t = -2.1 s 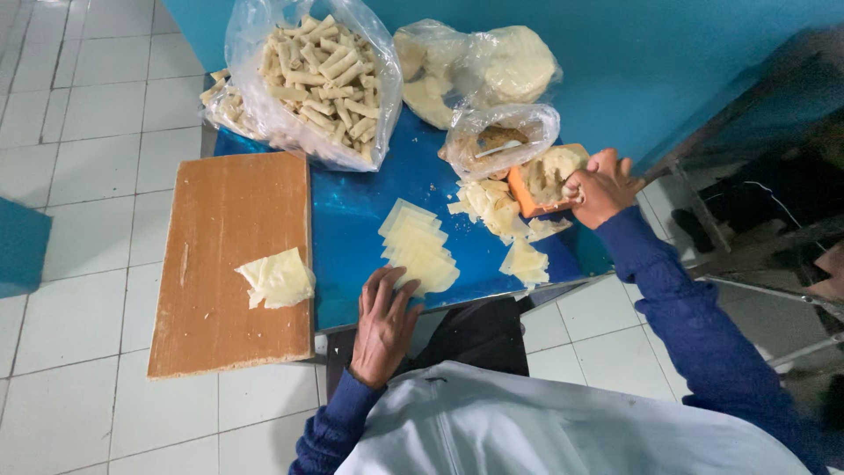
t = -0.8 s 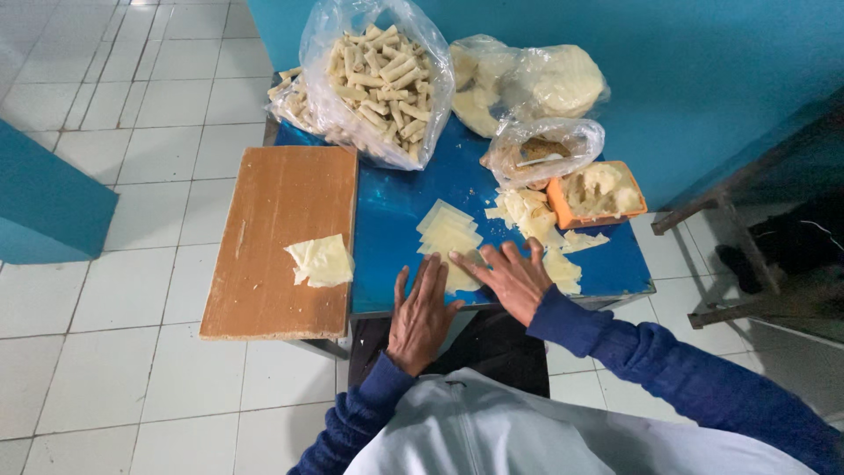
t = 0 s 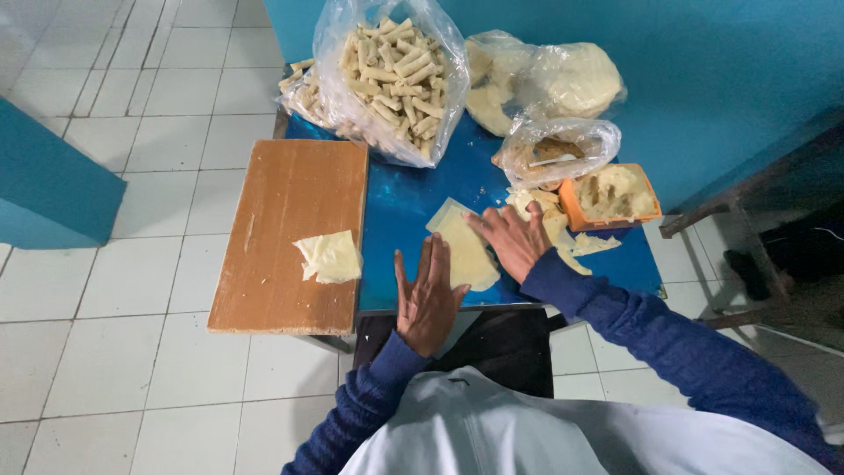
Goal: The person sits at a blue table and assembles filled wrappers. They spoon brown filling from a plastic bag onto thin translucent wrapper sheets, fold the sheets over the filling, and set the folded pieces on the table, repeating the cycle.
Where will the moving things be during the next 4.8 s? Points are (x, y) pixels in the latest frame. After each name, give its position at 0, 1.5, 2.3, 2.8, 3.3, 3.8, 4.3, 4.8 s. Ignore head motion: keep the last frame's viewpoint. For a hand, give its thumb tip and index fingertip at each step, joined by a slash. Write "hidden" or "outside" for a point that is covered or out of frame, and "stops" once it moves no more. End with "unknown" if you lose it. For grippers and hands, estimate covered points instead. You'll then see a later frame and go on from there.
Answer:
small white plastic spoon: (554, 161) (554, 161) (570, 154) (579, 150) (576, 155) (573, 159) (571, 156) (557, 153)
left hand: (467, 288)/(443, 244) (465, 288)/(441, 249) (457, 277)/(439, 248) (458, 279)/(439, 251) (454, 281)/(436, 252) (456, 280)/(438, 250) (455, 281)/(437, 251) (443, 287)/(426, 266)
right hand: (504, 234)/(466, 211) (492, 233)/(452, 209) (527, 171)/(525, 165) (584, 139)/(594, 140) (586, 148)/(575, 144) (586, 162)/(580, 159) (582, 158)/(579, 149) (572, 151)/(566, 152)

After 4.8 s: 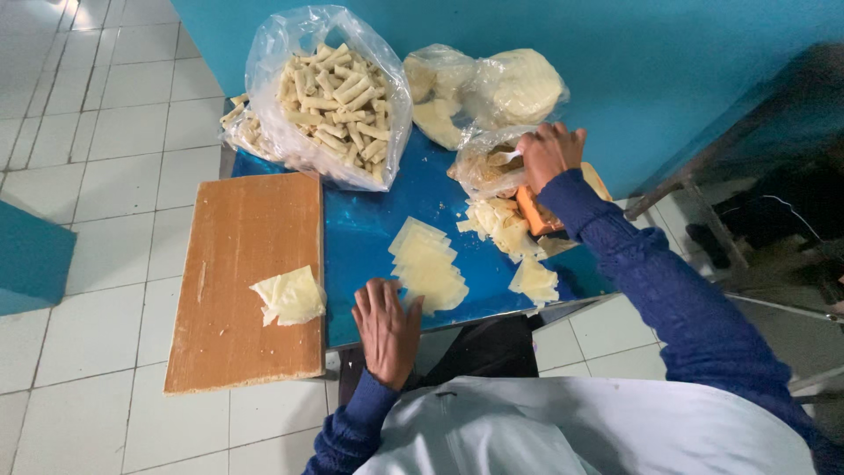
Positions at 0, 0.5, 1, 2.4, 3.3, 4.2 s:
small white plastic spoon: (514, 154) (522, 154) (464, 255) (507, 169) stops
left hand: (420, 302)/(399, 283) (415, 298)/(408, 296) (413, 298)/(405, 290) (421, 296)/(416, 291) (442, 316)/(430, 288) (432, 291)/(432, 284)
right hand: (529, 151)/(524, 153) (549, 155)/(536, 152) (485, 248)/(473, 247) (515, 195)/(503, 182) (468, 286)/(473, 280) (451, 275)/(451, 273)

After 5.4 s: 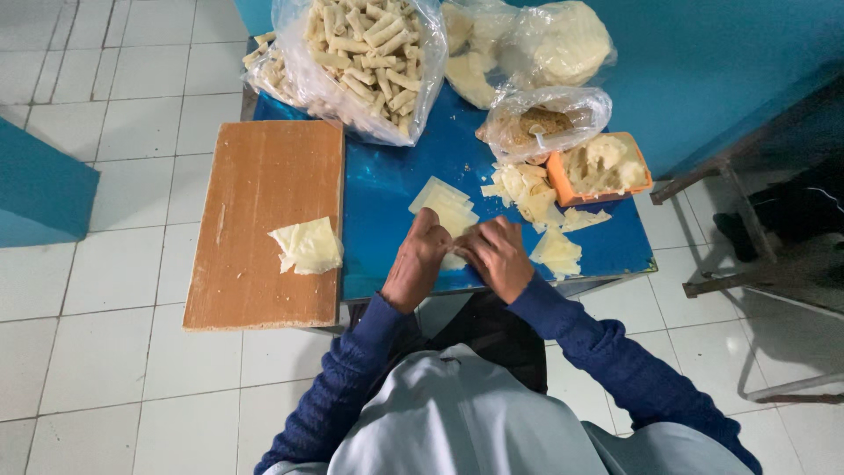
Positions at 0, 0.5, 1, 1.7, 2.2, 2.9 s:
small white plastic spoon: (541, 140) (541, 140) (541, 140) (541, 140) (545, 129) (565, 125)
thin translucent wrapper sheet: (452, 243) (456, 237) (449, 224) hidden hidden hidden
left hand: (444, 251)/(450, 245) (437, 278)/(437, 254) (447, 287)/(443, 257) (446, 287)/(443, 259) (440, 281)/(437, 258) (429, 266)/(418, 260)
right hand: (459, 252)/(460, 239) (478, 252)/(455, 226) (457, 232)/(445, 188) (551, 60)/(542, 52) (556, 133)/(558, 133) (596, 126)/(593, 124)

